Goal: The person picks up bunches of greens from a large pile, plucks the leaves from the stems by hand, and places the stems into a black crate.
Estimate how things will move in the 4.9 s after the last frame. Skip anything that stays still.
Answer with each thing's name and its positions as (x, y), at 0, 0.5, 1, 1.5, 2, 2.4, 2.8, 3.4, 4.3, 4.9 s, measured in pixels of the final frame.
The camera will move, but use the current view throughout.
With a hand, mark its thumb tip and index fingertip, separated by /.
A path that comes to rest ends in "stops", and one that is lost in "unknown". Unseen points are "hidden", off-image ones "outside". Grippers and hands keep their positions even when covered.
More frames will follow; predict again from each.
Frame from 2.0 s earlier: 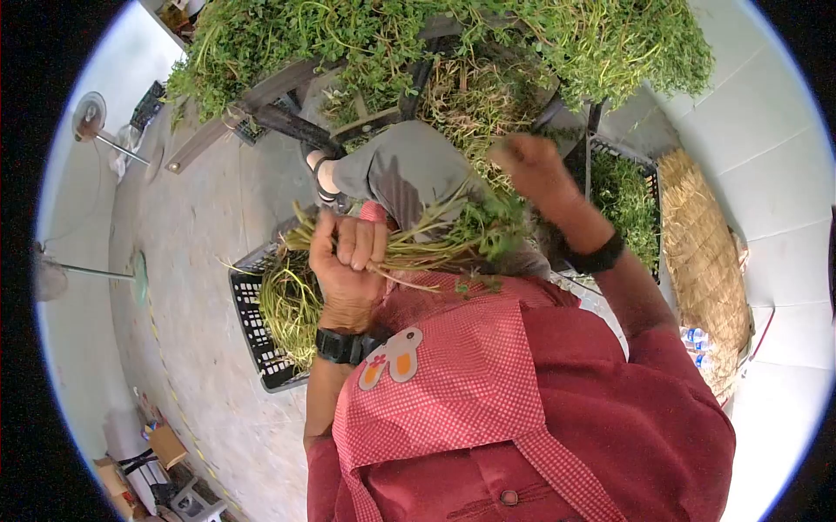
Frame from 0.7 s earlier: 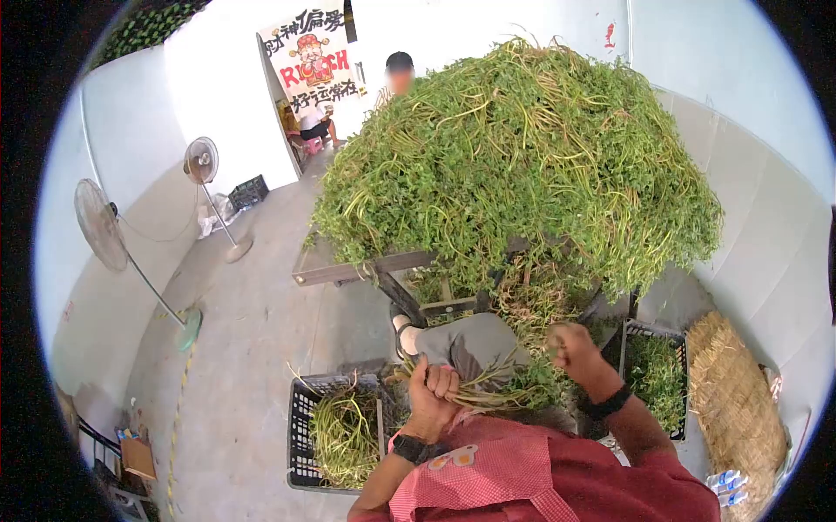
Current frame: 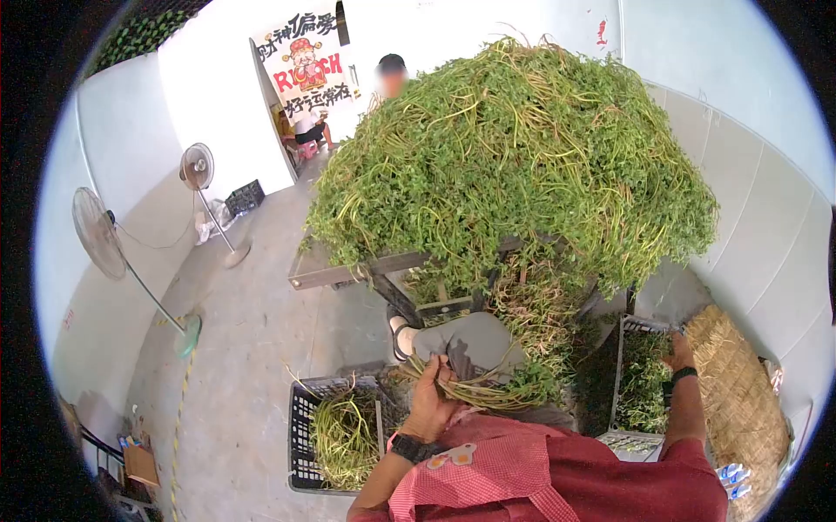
bunch of leafy green stems: (478, 389) (455, 384) (459, 387) (462, 394) (464, 371) (470, 373) (464, 382) (478, 384) (483, 385) (486, 383)
left hand: (434, 355)/(442, 366) (434, 355)/(448, 372) (440, 360)/(447, 369) (432, 360)/(436, 383) (392, 352)/(411, 369) (398, 355)/(417, 370) (401, 353)/(414, 379) (403, 354)/(415, 384) (406, 353)/(419, 384) unknown
right hand: (639, 337)/(640, 331) (474, 404)/(469, 370) (477, 403)/(480, 388) (479, 410)/(483, 398) (537, 351)/(535, 326) (521, 363)/(523, 347) (501, 374)/(506, 366) (575, 312)/(563, 315) (530, 332)/(533, 330) (531, 361)/(531, 350)

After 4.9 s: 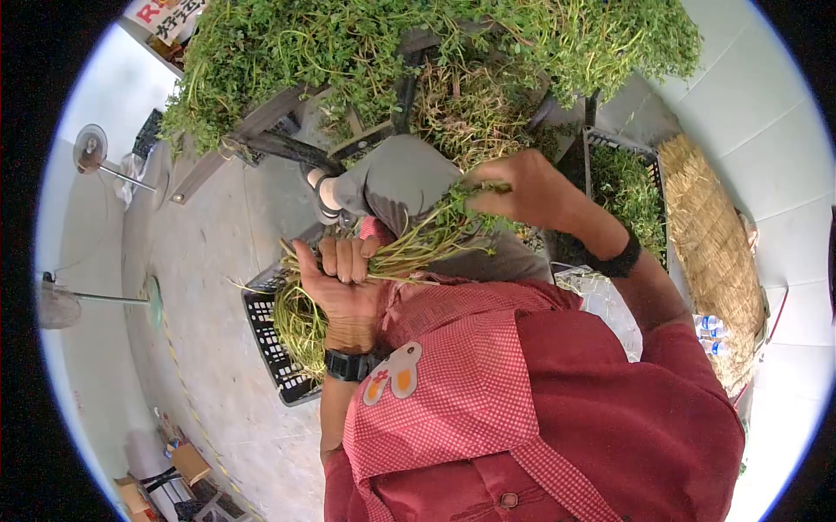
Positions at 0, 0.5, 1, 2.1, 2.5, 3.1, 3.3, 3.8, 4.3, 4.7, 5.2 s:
bunch of leafy green stems: (415, 247) (428, 252) (434, 248) (409, 251) (412, 244) (416, 239) (421, 246) (416, 247) (417, 246) (406, 252) (410, 247)
right hand: (476, 201)/(473, 183) (473, 196)/(469, 189) (642, 152)/(647, 152) (472, 240)/(451, 227) (470, 215)/(458, 203) (463, 182)/(468, 173) (487, 146)/(482, 144) (484, 207)/(480, 199) (477, 206)/(471, 186) (465, 234)/(467, 222) (514, 136)/(510, 141)

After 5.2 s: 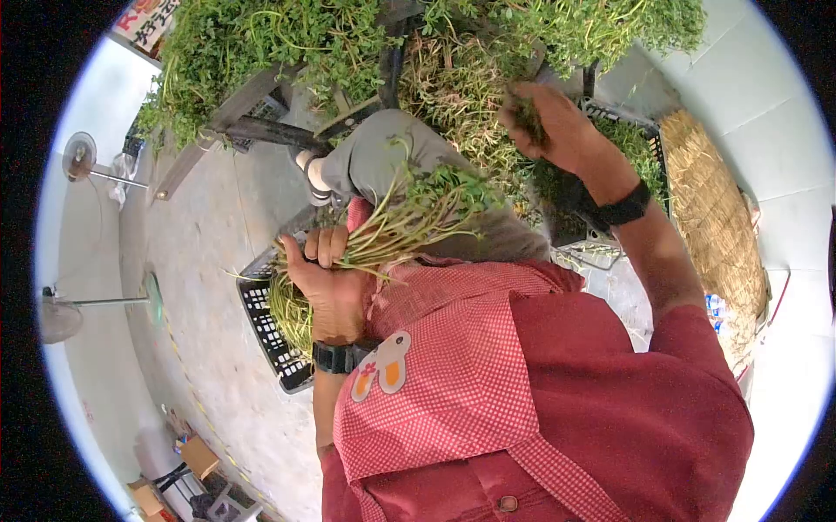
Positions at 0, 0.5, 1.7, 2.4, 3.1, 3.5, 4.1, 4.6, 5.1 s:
left hand: (280, 234)/(310, 258) (286, 233)/(314, 257) (283, 235)/(314, 264) (267, 237)/(315, 268) (282, 226)/(324, 250) (288, 221)/(326, 244) (286, 223)/(323, 247) (296, 219)/(327, 246) (289, 222)/(323, 250)
right hand: (508, 106)/(503, 112) (468, 235)/(459, 214) (611, 132)/(613, 126) (457, 203)/(437, 202) (474, 192)/(473, 182) (486, 197)/(469, 173) (454, 209)/(441, 187) (496, 106)/(502, 94) (473, 162)/(464, 153)

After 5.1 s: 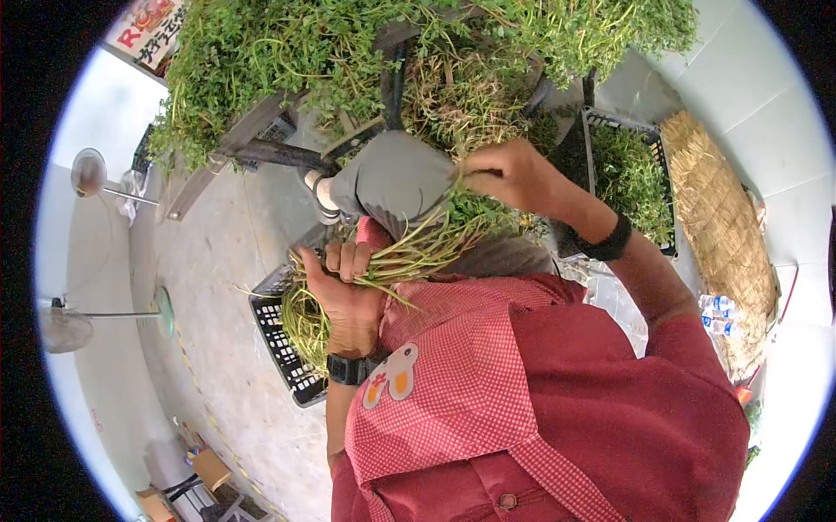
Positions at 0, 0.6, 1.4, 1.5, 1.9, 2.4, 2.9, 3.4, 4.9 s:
bunch of leafy green stems: (413, 253) (411, 254) (422, 247) (419, 245) (413, 249) (416, 248) (412, 250) (388, 254) (414, 257)
left hand: (299, 244)/(332, 269) (299, 242)/(330, 269) (296, 246)/(330, 271) (295, 244)/(330, 269) (292, 246)/(329, 271) (297, 248)/(333, 270) (290, 249)/(330, 270) (278, 255)/(323, 275) (275, 255)/(317, 286)
right hand: (470, 183)/(461, 174) (459, 202)/(458, 185) (620, 129)/(623, 121) (636, 131)/(645, 119) (487, 161)/(479, 150) (483, 157)/(492, 153) (518, 149)/(515, 133) (431, 223)/(425, 209) (472, 143)/(464, 132)

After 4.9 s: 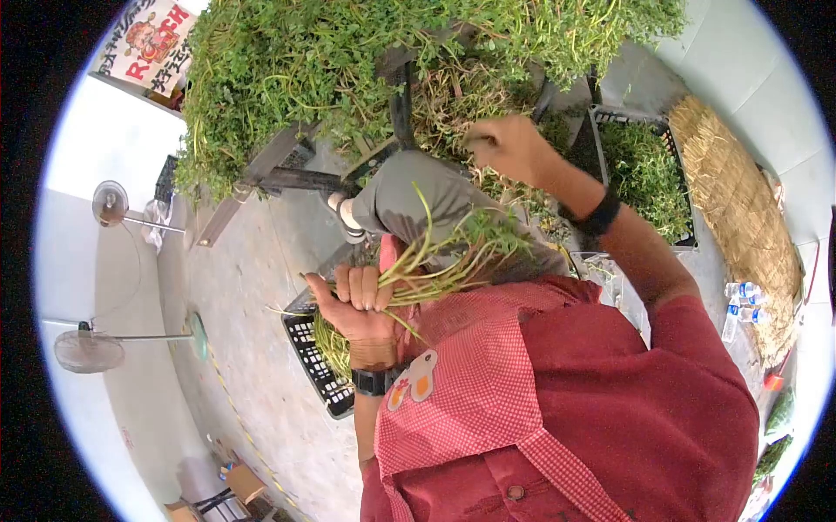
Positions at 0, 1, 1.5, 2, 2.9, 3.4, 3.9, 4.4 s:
right hand: (476, 156)/(468, 147) (467, 137)/(476, 133) (463, 215)/(460, 202) (475, 142)/(477, 157) (463, 229)/(463, 214) (475, 247)/(462, 238) (481, 249)/(476, 236) (524, 116)/(513, 109)

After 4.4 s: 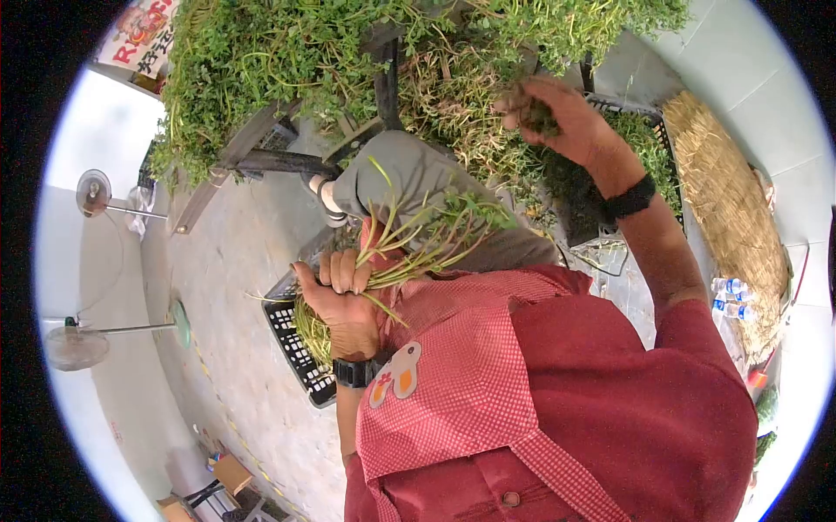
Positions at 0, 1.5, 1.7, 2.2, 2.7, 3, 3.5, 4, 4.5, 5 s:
bunch of leafy green stems: (413, 253) (418, 261) (416, 262) (414, 255) (424, 242) (393, 261) (377, 250) stops
left hand: (288, 261)/(322, 284) (288, 251)/(322, 277) (286, 253)/(321, 278) (301, 248)/(338, 277) (310, 233)/(352, 268) (282, 249)/(323, 284) (266, 263)/(301, 287) stops
right hand: (518, 97)/(506, 89) (546, 139)/(537, 132) (486, 191)/(476, 192) (466, 206)/(470, 195) (482, 183)/(483, 174) (559, 142)/(563, 141) (569, 122)/(562, 113) (440, 142)/(447, 143) (451, 184)/(447, 198) (447, 214)/(448, 213)

